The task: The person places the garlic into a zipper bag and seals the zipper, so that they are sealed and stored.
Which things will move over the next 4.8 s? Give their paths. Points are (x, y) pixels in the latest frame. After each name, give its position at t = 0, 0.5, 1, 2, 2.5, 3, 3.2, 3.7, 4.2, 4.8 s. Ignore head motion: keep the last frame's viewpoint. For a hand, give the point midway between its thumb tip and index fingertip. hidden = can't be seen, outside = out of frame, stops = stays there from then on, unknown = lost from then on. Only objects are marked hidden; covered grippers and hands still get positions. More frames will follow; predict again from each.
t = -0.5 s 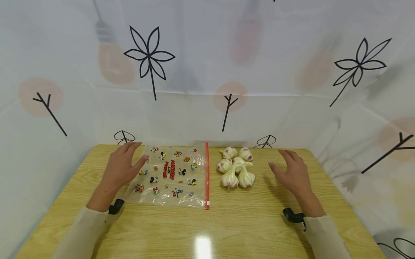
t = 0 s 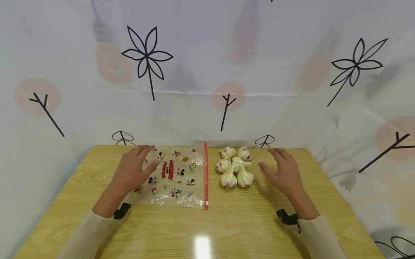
left hand: (161, 155) (171, 161) (183, 174) (192, 191) (191, 193) (185, 196) (184, 195) (185, 195) (186, 195) (189, 194)
right hand: (271, 158) (261, 161) (247, 167) (216, 197) (211, 195) (209, 190) (208, 189) (208, 193) (210, 200) (209, 203)

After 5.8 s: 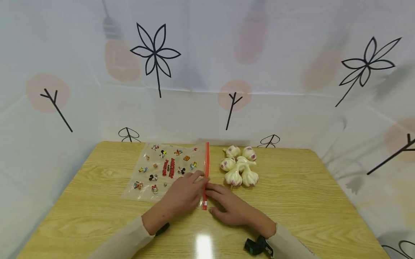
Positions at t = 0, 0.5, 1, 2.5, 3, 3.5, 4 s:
left hand: (211, 186) (215, 186) (209, 193) (212, 196) stops
right hand: (212, 201) (212, 201) (212, 199) (213, 198) (213, 198) (212, 197) (219, 188)

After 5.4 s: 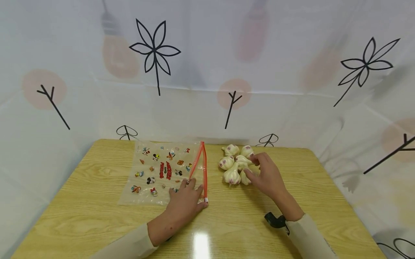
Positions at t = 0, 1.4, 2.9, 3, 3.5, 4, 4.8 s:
white garlic bulb: (248, 176) (247, 175) (231, 169) (230, 168) (220, 167) (211, 169) (201, 170)
right hand: (254, 166) (250, 177) (233, 169) (231, 169) (221, 168) (212, 170) (204, 170)

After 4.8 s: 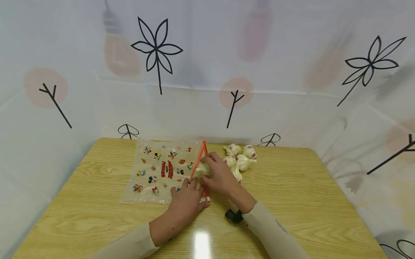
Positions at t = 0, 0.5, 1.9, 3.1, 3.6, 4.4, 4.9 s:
white garlic bulb: (203, 169) (200, 169) (194, 158) (183, 159) stops
right hand: (206, 169) (206, 166) (204, 160) (203, 168) (205, 171) (213, 177) (223, 180)

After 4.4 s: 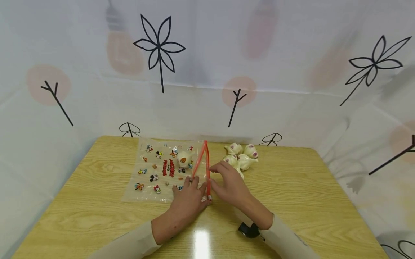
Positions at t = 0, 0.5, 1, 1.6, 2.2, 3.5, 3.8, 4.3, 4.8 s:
white garlic bulb: (239, 173) (239, 173) (239, 173) (239, 173) (234, 174) (235, 180) (233, 180) (231, 176) (228, 177)
right hand: (215, 177) (225, 179) (230, 179) (237, 176) (239, 174) (238, 180) (237, 181) (234, 178) (230, 175)

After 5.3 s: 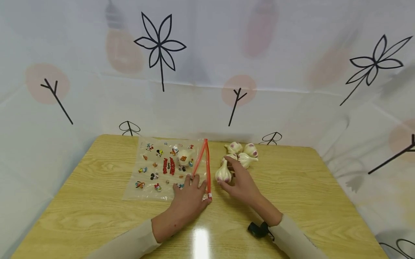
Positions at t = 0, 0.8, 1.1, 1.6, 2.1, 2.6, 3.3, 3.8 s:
white garlic bulb: (223, 173) (217, 168) (215, 166) (212, 163) (212, 159) (208, 156) (202, 159) (198, 156)
right hand: (227, 170) (221, 164) (218, 162) (216, 158) (215, 154) (211, 152) (206, 156) (204, 161)

